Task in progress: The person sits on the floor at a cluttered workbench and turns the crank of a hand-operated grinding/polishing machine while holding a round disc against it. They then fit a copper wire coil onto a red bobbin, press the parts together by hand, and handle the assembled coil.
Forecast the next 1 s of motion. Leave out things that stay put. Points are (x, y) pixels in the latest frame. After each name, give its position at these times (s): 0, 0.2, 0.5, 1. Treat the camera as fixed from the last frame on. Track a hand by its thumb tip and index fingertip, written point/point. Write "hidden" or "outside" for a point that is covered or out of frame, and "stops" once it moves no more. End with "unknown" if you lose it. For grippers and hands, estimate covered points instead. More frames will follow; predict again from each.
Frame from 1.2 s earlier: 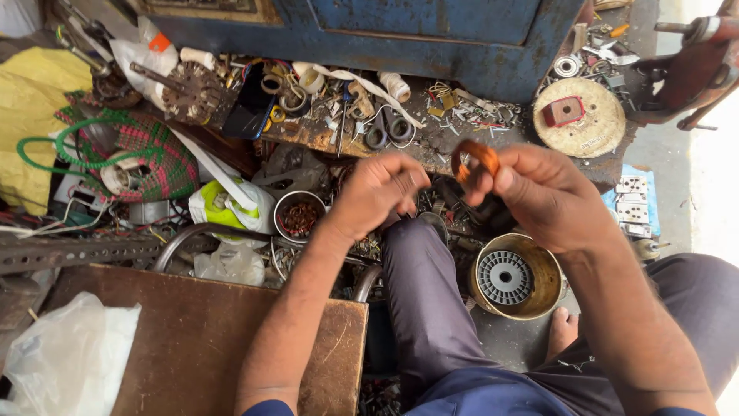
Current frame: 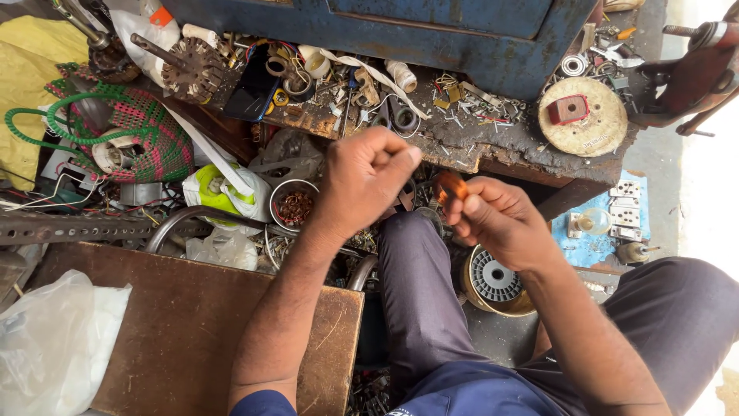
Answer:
copper wire coil: (450, 186) (446, 192) (453, 163) (509, 160)
left hand: (413, 153)/(406, 160) (442, 169)/(435, 177) (465, 214)/(456, 220) (426, 188)/(431, 193)
right hand: (471, 200)/(460, 207) (454, 202)/(443, 208) (470, 177)/(455, 176) (542, 175)/(522, 175)

